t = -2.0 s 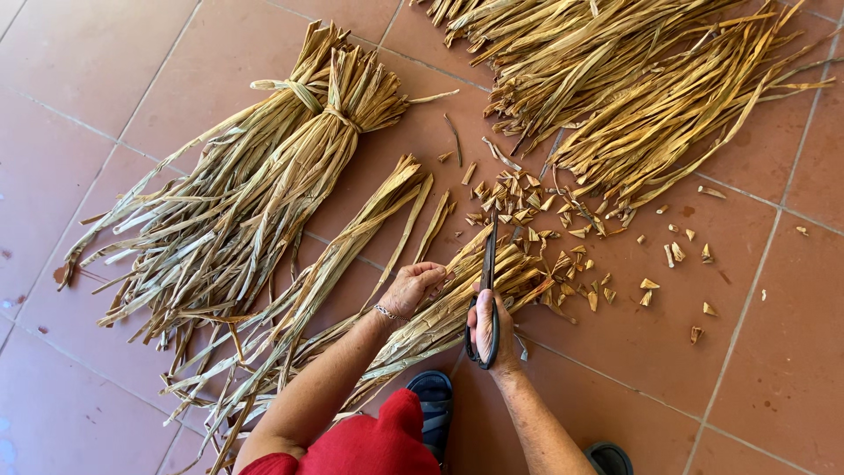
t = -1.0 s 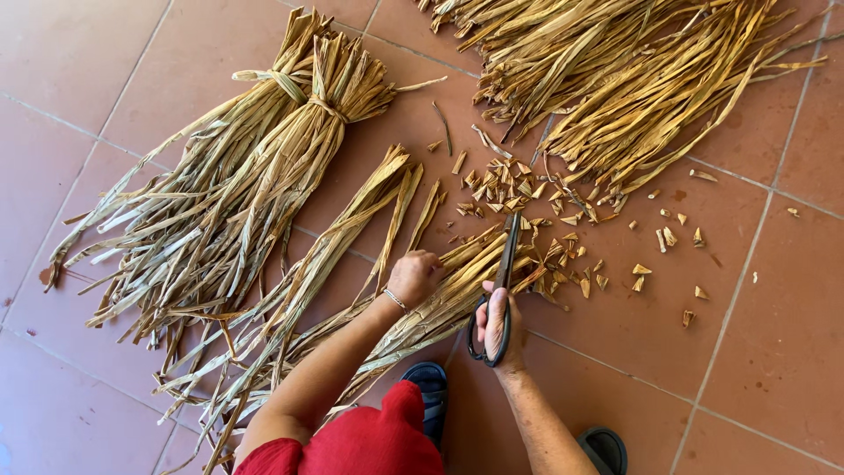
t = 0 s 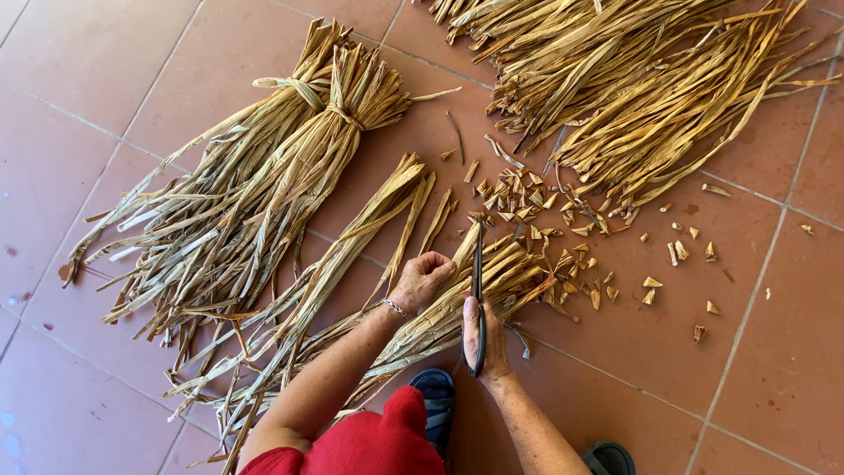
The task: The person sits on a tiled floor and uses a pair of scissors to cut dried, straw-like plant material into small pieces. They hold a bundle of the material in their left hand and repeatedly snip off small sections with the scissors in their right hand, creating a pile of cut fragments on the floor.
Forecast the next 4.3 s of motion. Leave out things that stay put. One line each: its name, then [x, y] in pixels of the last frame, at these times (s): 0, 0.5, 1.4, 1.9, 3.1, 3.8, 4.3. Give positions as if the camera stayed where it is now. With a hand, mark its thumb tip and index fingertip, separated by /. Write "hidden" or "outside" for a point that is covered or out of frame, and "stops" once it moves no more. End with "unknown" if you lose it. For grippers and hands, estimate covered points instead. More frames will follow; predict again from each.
black-handled scissors: [477, 296] [508, 283] [491, 285] [489, 286] [510, 284] [516, 284] [483, 295]
dried plant stalk: [419, 288] [402, 264] hidden hidden hidden hidden hidden
left hand: [451, 266]/[452, 269] [424, 234]/[420, 225] [444, 268]/[446, 266] [442, 271]/[443, 272] [444, 267]/[445, 268] [432, 270]/[435, 264] [451, 257]/[448, 259]
right hand: [472, 299]/[467, 295] [502, 289]/[490, 282] [493, 290]/[479, 284] [484, 292]/[481, 279] [521, 286]/[489, 285] [522, 286]/[499, 285] [481, 302]/[472, 301]

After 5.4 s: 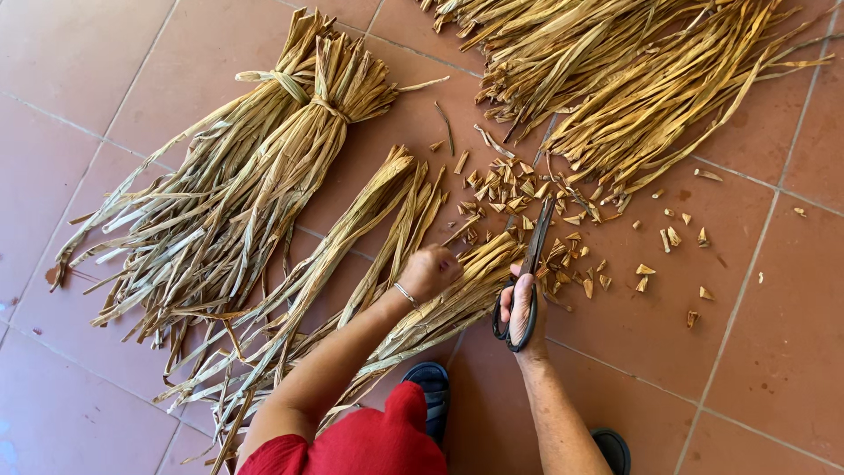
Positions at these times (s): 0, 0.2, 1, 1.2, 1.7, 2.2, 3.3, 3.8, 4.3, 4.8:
black-handled scissors: [529, 272] [523, 275] [489, 276] [490, 276] [518, 270] [517, 276] [491, 279] [527, 270] [511, 276] [494, 273]
dried plant stalk: [427, 284] [431, 287] [424, 285] [423, 286] [404, 267] hidden hidden hidden hidden hidden
dried plant stalk: hidden hidden hidden hidden hidden [428, 285] [431, 306] [392, 264] hidden hidden
left hand: [457, 263]/[452, 267] [464, 276]/[457, 277] [450, 261]/[450, 264] [452, 263]/[452, 267] [432, 249]/[426, 239] [459, 273]/[453, 268] [451, 275]/[455, 276] [411, 242]/[412, 235] [440, 260]/[438, 261] [441, 270]/[439, 270]
right hand: [529, 278]/[511, 269] [523, 281]/[504, 274] [487, 280]/[482, 272] [487, 279]/[482, 276] [515, 273]/[499, 273] [514, 279]/[501, 274] [485, 280]/[477, 289] [523, 274]/[509, 274] [507, 281]/[494, 278] [492, 276]/[482, 271]

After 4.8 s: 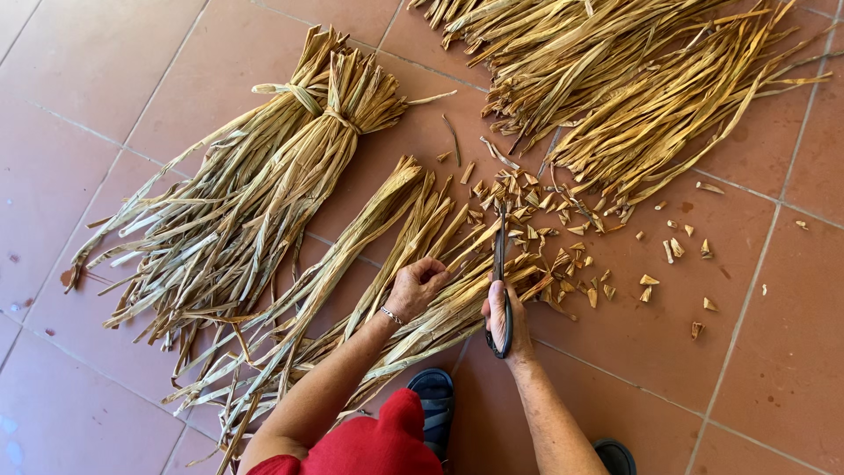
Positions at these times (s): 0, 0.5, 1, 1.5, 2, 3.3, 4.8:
black-handled scissors: [498, 280] [507, 281] [542, 276] [496, 285] [485, 284] [500, 284] [510, 285]
left hand: [446, 276]/[444, 276] [445, 277]/[443, 278] [465, 296]/[455, 289] [447, 266]/[446, 265] [458, 280]/[456, 280] [446, 270]/[446, 271] [416, 282]/[392, 243]
right hand: [497, 283]/[487, 278] [507, 281]/[490, 284] [542, 279]/[520, 277] [495, 290]/[484, 284] [482, 289]/[475, 285] [501, 288]/[492, 280] [509, 285]/[492, 289]

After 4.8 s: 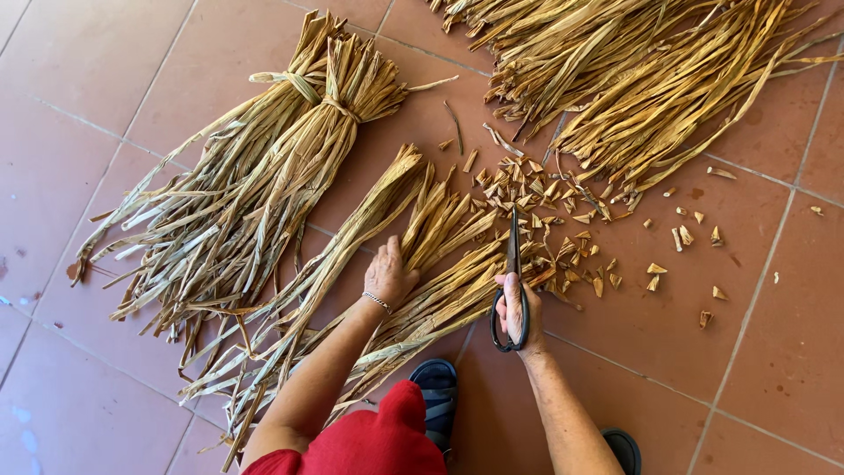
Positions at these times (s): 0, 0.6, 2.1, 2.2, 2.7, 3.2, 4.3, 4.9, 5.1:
black-handled scissors: [513, 276] [513, 274] [489, 272] [491, 272] [545, 269] [500, 273] [523, 269] [488, 277] [471, 284]
left hand: [418, 273]/[394, 235] [436, 251]/[434, 242] [435, 262]/[440, 270] [435, 263]/[440, 269] [442, 264]/[439, 253] [439, 264]/[437, 263] [423, 256]/[426, 250] [428, 259]/[427, 259] [428, 256]/[429, 256]
right hand: [512, 276]/[495, 280] [513, 274]/[495, 281] [487, 278]/[474, 270] [489, 278]/[475, 275] [544, 268]/[524, 266] [499, 278]/[486, 274] [520, 271]/[502, 271] [487, 281]/[474, 278] [468, 289]/[458, 283]

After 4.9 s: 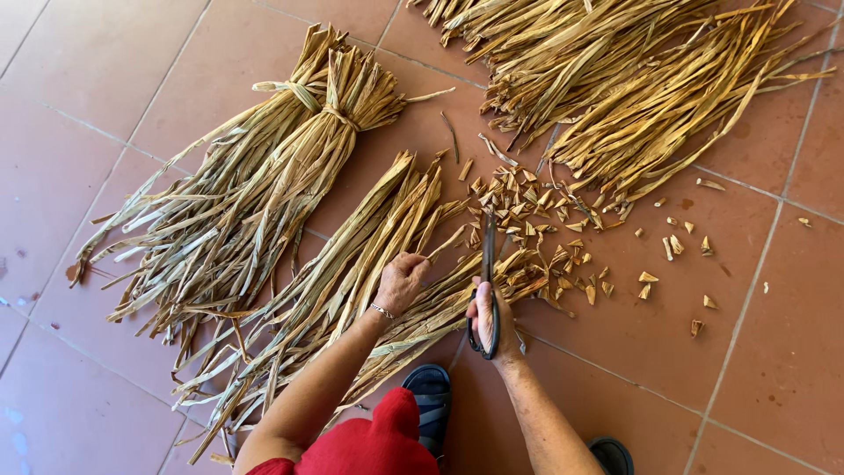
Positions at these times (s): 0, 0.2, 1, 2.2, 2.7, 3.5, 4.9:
black-handled scissors: [487, 281] [470, 287] [490, 281] [473, 289] [478, 288] [550, 275] [484, 293]
dried plant stalk: hidden hidden hidden [412, 290] [411, 289] [384, 273] hidden
left hand: [427, 263]/[426, 263] [427, 259]/[428, 260] [424, 258]/[420, 256] [436, 273]/[436, 276] [438, 275]/[435, 274] [406, 261]/[399, 263] [436, 267]/[433, 256]
right hand: [486, 285]/[473, 282] [466, 292]/[457, 287] [489, 283]/[472, 286] [469, 293]/[461, 290] [475, 289]/[462, 297] [549, 274]/[527, 274] [481, 299]/[471, 292]

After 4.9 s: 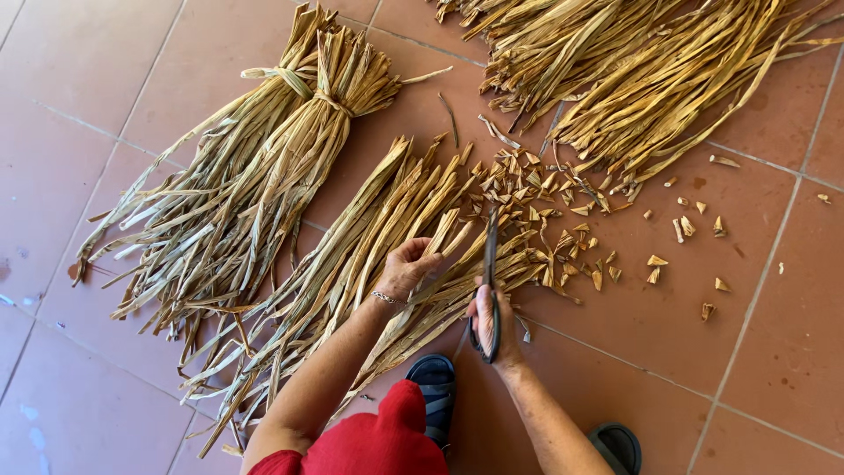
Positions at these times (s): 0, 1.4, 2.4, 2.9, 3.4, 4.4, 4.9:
black-handled scissors: [488, 282] [474, 284] [466, 292] [486, 285] [476, 288] [463, 295] [463, 294]
right hand: [485, 289]/[475, 281] [468, 291]/[458, 284] [460, 296]/[458, 288] [482, 288]/[470, 290] [470, 295]/[463, 285] [457, 299]/[459, 291] [458, 297]/[455, 299]

